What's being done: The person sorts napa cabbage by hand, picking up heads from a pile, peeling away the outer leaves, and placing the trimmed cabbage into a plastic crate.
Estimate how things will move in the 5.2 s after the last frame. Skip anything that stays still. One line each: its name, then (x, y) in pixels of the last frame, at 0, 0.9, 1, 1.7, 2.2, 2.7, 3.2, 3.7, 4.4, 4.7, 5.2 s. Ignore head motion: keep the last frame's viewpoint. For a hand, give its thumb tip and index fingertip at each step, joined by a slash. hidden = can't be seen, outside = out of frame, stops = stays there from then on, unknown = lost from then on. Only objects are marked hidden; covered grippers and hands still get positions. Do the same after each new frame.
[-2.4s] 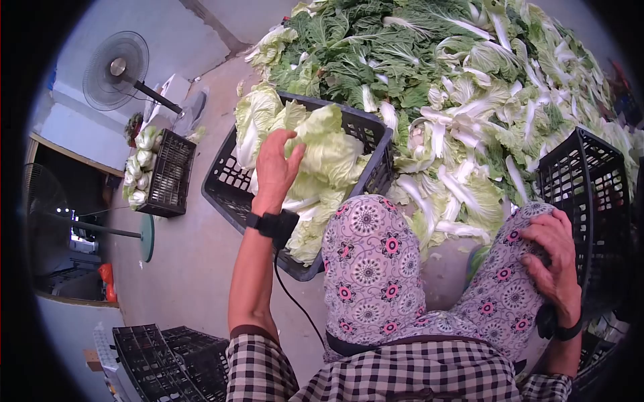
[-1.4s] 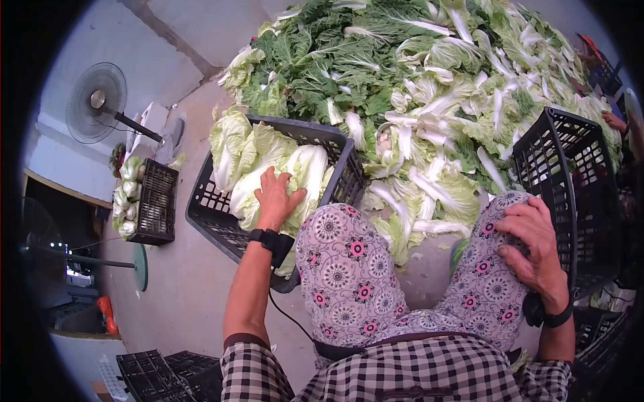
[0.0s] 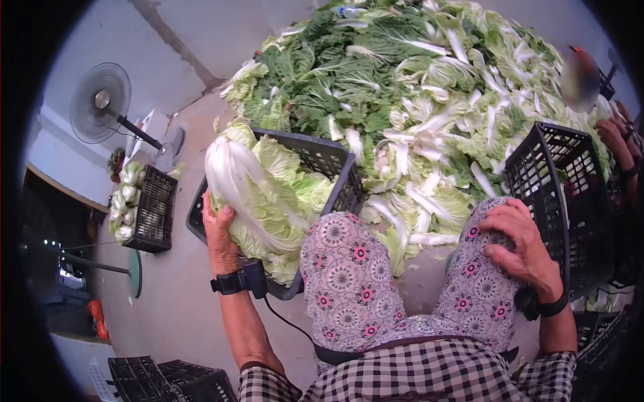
pale napa cabbage head: (257, 201) (436, 195) (435, 196) (435, 201) (437, 208) (443, 204) (426, 163) (429, 148) (608, 198) (576, 208) hidden
left hand: (231, 207)/(220, 182) (458, 240)/(414, 130) (460, 246)/(417, 131) (471, 231)/(416, 144) (454, 225)/(435, 164) (472, 232)/(423, 148) (407, 221)/(355, 153) (452, 234)/(394, 175) (305, 189)/(304, 171) (265, 192)/(264, 184) (247, 214)/(244, 212)
right hand: (491, 254)/(486, 226) (448, 246)/(464, 143) (444, 243)/(463, 140) (465, 237)/(484, 174) (478, 225)/(485, 171) (472, 234)/(502, 151) (497, 245)/(503, 149) (499, 244)/(497, 150) (610, 205)/(617, 192) (601, 199)/(609, 185) (491, 248)/(494, 217)

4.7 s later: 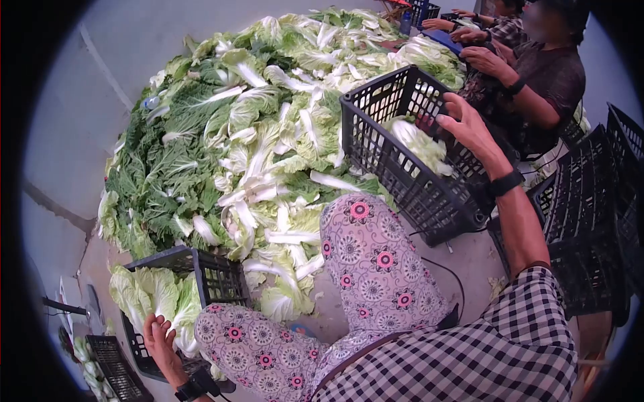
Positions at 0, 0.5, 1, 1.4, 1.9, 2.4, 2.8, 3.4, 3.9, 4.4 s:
large napa cabbage head: (159, 306) (159, 306) (161, 302) (158, 307) (142, 317) (125, 296) (224, 231) (192, 260) (212, 232) (455, 96)
left hand: (153, 322)/(151, 315) (166, 339)/(165, 338) (156, 337)/(162, 337) (148, 335)/(158, 334) (132, 336)/(117, 332) (118, 328)/(82, 293) (256, 379)/(132, 260) (213, 302)/(185, 277) (235, 338)/(176, 259) (206, 313)/(197, 281)
right hand: (440, 118)/(446, 96) (318, 270)/(303, 241) (307, 262)/(295, 239) (300, 263)/(285, 240) (312, 259)/(294, 237) (292, 272)/(253, 169) (257, 307)/(238, 168) (277, 361)/(233, 206) (269, 308)/(248, 189) (480, 116)/(473, 85)

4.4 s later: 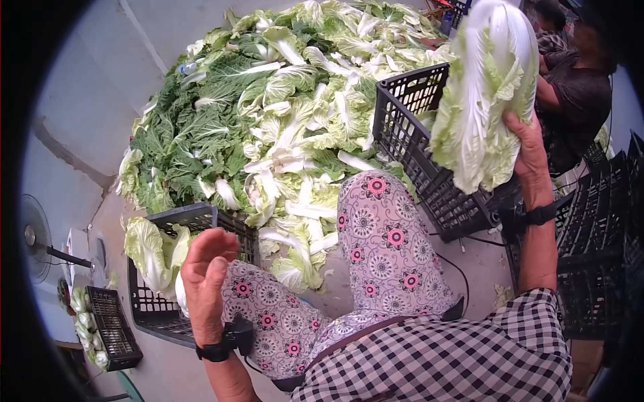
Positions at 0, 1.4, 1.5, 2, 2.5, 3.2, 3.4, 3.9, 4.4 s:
leafy napa cabbage head: (149, 251) (149, 251) (147, 252) (151, 251) (143, 255) (263, 224) (265, 210) (236, 218) (244, 220)
left hand: (223, 260)/(219, 230) (144, 283)/(143, 286) (145, 286)/(148, 288) (144, 285)/(155, 282) (131, 279)/(130, 285) (233, 272)/(191, 187) (241, 266)/(146, 126) (209, 219)/(174, 167) (220, 232)/(180, 174)
right hand: (508, 113)/(505, 86) (331, 257)/(336, 215) (321, 257)/(323, 218) (319, 233)/(326, 212) (324, 234)/(325, 215) (290, 254)/(251, 159) (284, 265)/(254, 156) (270, 219)/(257, 177) (258, 219)/(255, 201)

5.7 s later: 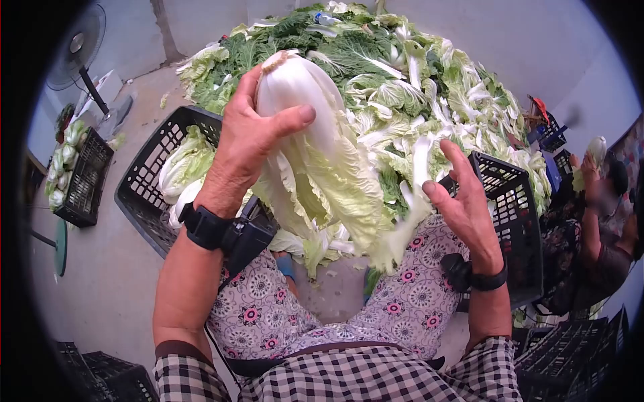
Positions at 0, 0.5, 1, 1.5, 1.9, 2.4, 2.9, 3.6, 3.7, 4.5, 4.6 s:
leafy napa cabbage head: (314, 151) (364, 199) (378, 164) (350, 157) (473, 165) (542, 212) (505, 231) hidden hidden hidden hidden
pale green napa cabbage head: (189, 201) (189, 201) (189, 201) (189, 201) (189, 201) (189, 201) (189, 201) (189, 201) (189, 201) (214, 192) (215, 193)
left hand: (314, 112)/(283, 65) (364, 224)/(359, 108) (374, 184)/(345, 130) (269, 141)/(297, 143) (368, 175)/(362, 140) (378, 183)/(365, 157) (373, 183)/(361, 160) (245, 97)/(255, 85) (193, 111)/(198, 100) (191, 203)/(186, 205) (192, 204)/(186, 203)
right hand: (426, 186)/(444, 145) (377, 257)/(381, 147) (385, 222)/(418, 127) (398, 253)/(382, 150) (490, 204)/(487, 164) (542, 219)/(558, 208) (508, 237)/(523, 222) (460, 229)/(458, 204) (439, 235)/(435, 208) (402, 236)/(409, 207) (401, 237)/(408, 207)

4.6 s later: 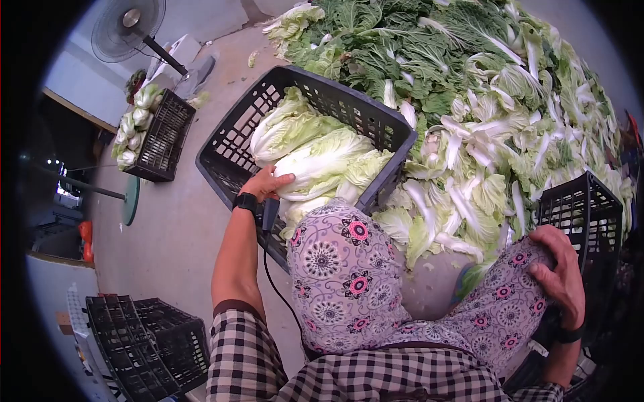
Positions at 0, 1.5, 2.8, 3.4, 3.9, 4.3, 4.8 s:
pale green napa cabbage head: (320, 164) (594, 245) (582, 214) hidden (586, 276) stops
right hand: (529, 274)/(539, 238) (555, 288)/(623, 174) (591, 273)/(592, 207) unknown

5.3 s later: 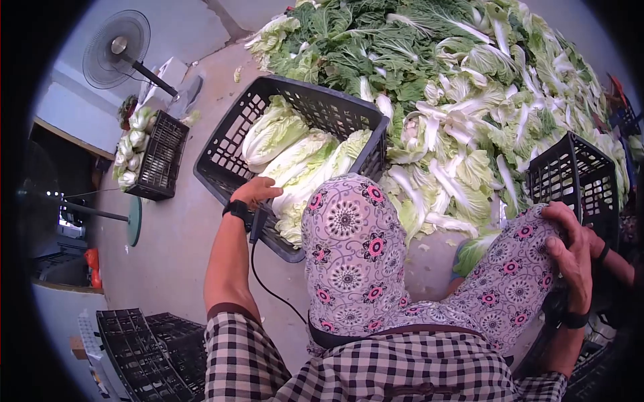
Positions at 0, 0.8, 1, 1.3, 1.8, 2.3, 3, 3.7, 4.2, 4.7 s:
loose-leaved napa cabbage head: (305, 183) hidden hidden hidden hidden hidden (430, 84) (529, 142) (532, 137) (511, 156)
left hand: (284, 192)/(274, 184) (298, 201)/(297, 192) (309, 197)/(308, 189) (321, 192)/(319, 185) (321, 192)/(319, 187) (299, 195)/(300, 190) (342, 67)/(333, 11) (514, 184)/(516, 106) (504, 158)/(505, 100) (508, 168)/(500, 114)
right hand: (551, 243)/(552, 218) (553, 250)/(558, 221) (556, 250)/(559, 221) (554, 249)/(559, 219) (554, 249)/(560, 221) (553, 252)/(560, 224) (555, 251)/(564, 212) (559, 162)/(551, 119) (551, 165)/(542, 127) (541, 153)/(521, 129)

